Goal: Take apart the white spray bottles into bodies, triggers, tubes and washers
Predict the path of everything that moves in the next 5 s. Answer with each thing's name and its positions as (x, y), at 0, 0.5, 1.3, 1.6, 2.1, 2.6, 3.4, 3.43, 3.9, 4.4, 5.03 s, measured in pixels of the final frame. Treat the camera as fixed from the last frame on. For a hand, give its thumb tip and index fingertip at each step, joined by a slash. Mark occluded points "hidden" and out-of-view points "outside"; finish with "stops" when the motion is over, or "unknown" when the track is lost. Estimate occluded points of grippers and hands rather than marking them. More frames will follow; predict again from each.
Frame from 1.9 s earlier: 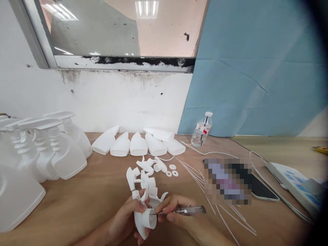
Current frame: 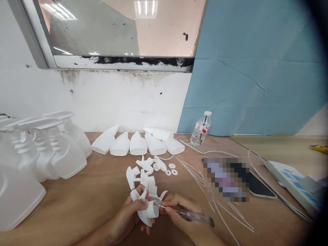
clear-handled screwdriver: (188, 215) (188, 215) (189, 216) (189, 214) (184, 211) (182, 209) (179, 199) (179, 199) (205, 181) (200, 184) (214, 203)
white spray trigger head: (146, 209) (145, 211) (146, 215) (146, 221) (146, 223) (147, 226) (145, 206) (145, 206) (147, 208) (166, 244) outside
white ring washer: hidden hidden hidden hidden (156, 228) (158, 230) (159, 213) (160, 212) (178, 172) (199, 211) (204, 209)
left hand: (148, 202)/(148, 199) (148, 205)/(148, 203) (148, 208)/(149, 204) (150, 215)/(151, 208) (149, 216)/(153, 211) (150, 219)/(155, 215) (146, 193)/(154, 202) (146, 192)/(154, 201) (142, 192)/(153, 200) outside/(183, 234) outside/(183, 238)
right hand: (166, 208)/(164, 209) (165, 207)/(164, 213) (171, 207)/(173, 216) (170, 213)/(170, 219) (168, 211)/(169, 218) (168, 212)/(171, 219) (168, 192)/(166, 201) (169, 191)/(166, 200) (189, 166)/(182, 164) (185, 170)/(181, 170) (196, 193)/(197, 193)

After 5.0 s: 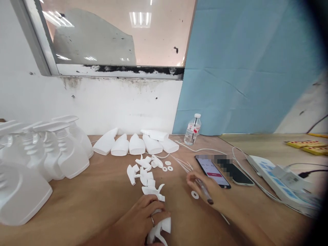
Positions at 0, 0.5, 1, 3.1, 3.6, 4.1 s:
clear-handled screwdriver: (203, 189) (182, 186) (175, 178) stops
white spray trigger head: (160, 231) (143, 213) (132, 200) stops
white spray bottle body: (23, 195) (23, 195) (23, 195) (23, 195) (22, 197) (20, 201)
right hand: (189, 183)/(189, 182) (184, 180)/(180, 179) (172, 170)/(170, 170) (173, 170)/(172, 173) stops

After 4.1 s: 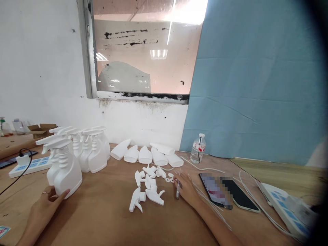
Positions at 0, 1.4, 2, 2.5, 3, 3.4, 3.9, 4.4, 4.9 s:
clear-handled screwdriver: (178, 189) (183, 182) (183, 189) (189, 185) (208, 179) (201, 179) (183, 179) (170, 196) (163, 200)
white spray bottle body: (68, 178) (144, 170) (143, 173) (140, 168) (140, 155) (140, 145) stops
white spray trigger head: (57, 144) (176, 189) (179, 182) (192, 170) (203, 175) (194, 176) (168, 175) (151, 184) (152, 187)
thin translucent dip tube: hidden hidden hidden (176, 167) (193, 146) (189, 150) (184, 159) (181, 186) (179, 195)
left hand: (70, 188)/(62, 191) (131, 173)/(136, 167) (134, 172)/(133, 164) (128, 159)/(127, 159) unknown
right hand: (175, 180)/(173, 182) (172, 181)/(173, 182) (172, 183)/(174, 180) (191, 177)/(188, 178) (202, 170)/(208, 173) (194, 172)/(196, 167) (175, 173)/(177, 169) (159, 185)/(159, 187) (160, 185)/(158, 186)

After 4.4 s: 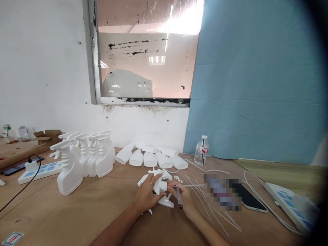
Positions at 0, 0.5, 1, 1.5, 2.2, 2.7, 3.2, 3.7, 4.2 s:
clear-handled screwdriver: (179, 197) (173, 202) (178, 202) (199, 185) (171, 187) (165, 193) (167, 192) (172, 187) (159, 201)
white spray trigger head: (160, 186) (161, 189) (163, 189) (140, 170) (144, 178) (147, 181) (149, 179) (147, 180) (146, 177)
thin translucent dip tube: (191, 186) (190, 195) (191, 192) (196, 198) (194, 202) stops
left hand: (163, 194)/(160, 174) (161, 194)/(166, 179) (166, 195)/(167, 184) (143, 170)/(142, 166) (144, 180)/(145, 176) (148, 182)/(150, 180) (149, 181)/(152, 180) (152, 182)/(151, 181) (150, 178)/(151, 176)
right hand: (168, 187)/(167, 189) (168, 187)/(166, 189) (171, 185)/(167, 185) (201, 180)/(195, 175) (162, 181)/(162, 181) (159, 190)/(155, 189) (160, 186)/(155, 189) (165, 182)/(157, 186) (154, 198)/(147, 190)

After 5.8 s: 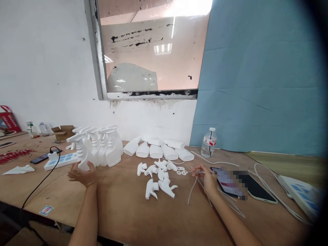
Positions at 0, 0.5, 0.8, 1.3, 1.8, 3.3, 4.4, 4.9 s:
clear-handled screwdriver: (199, 172) (198, 173) (197, 169) (193, 168) (193, 170) (212, 173) (194, 172) (177, 179)
white spray bottle body: (85, 161) (86, 165) (102, 169) (152, 162) (154, 164) (135, 155) (140, 144) (140, 144)
white spray trigger head: (77, 139) (78, 140) (90, 150) (182, 167) (186, 176) (207, 169) (184, 174) (165, 177)
thin translucent dip tube: hidden hidden hidden hidden hidden (193, 154) (200, 161) (197, 171)
left hand: (92, 162)/(81, 161) (91, 166)/(81, 170) (105, 175)/(96, 171) (143, 166)/(144, 160) (143, 166)/(144, 158) (125, 157)/(124, 157) (157, 174)/(158, 170) (168, 186)/(170, 171)
right hand: (200, 163)/(197, 168) (202, 164)/(199, 168) (205, 162)/(197, 166) (187, 163)/(185, 164) (181, 168)/(186, 168) (202, 166)/(210, 166) (183, 168)/(186, 167) (169, 178)/(169, 172)

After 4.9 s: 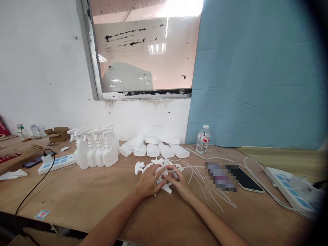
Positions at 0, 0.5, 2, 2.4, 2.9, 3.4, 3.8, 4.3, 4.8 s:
clear-handled screwdriver: (173, 176) (172, 185) (210, 167) (206, 167) (168, 182) (168, 183) (170, 182) stops
white spray trigger head: (162, 174) (162, 177) (146, 168) (149, 169) (150, 172) (155, 174) (155, 173) (156, 174) (152, 169)
thin translucent dip tube: (192, 167) (181, 207) (198, 165) (194, 153) hidden hidden hidden hidden hidden
left hand: (165, 182)/(166, 168) (163, 179)/(165, 169) (148, 169)/(146, 162) (151, 171)/(152, 165) (151, 174)/(154, 167) (152, 175)/(156, 170) (152, 175)/(156, 169) (152, 174)/(158, 170) (153, 171)/(154, 166)
right hand: (166, 174)/(166, 169) (165, 174)/(162, 176) (204, 162)/(203, 160) (199, 161)/(194, 158) (162, 182)/(161, 180) (162, 181)/(163, 184) (162, 179)/(163, 184) (163, 178)/(161, 184) (162, 177)/(158, 181)

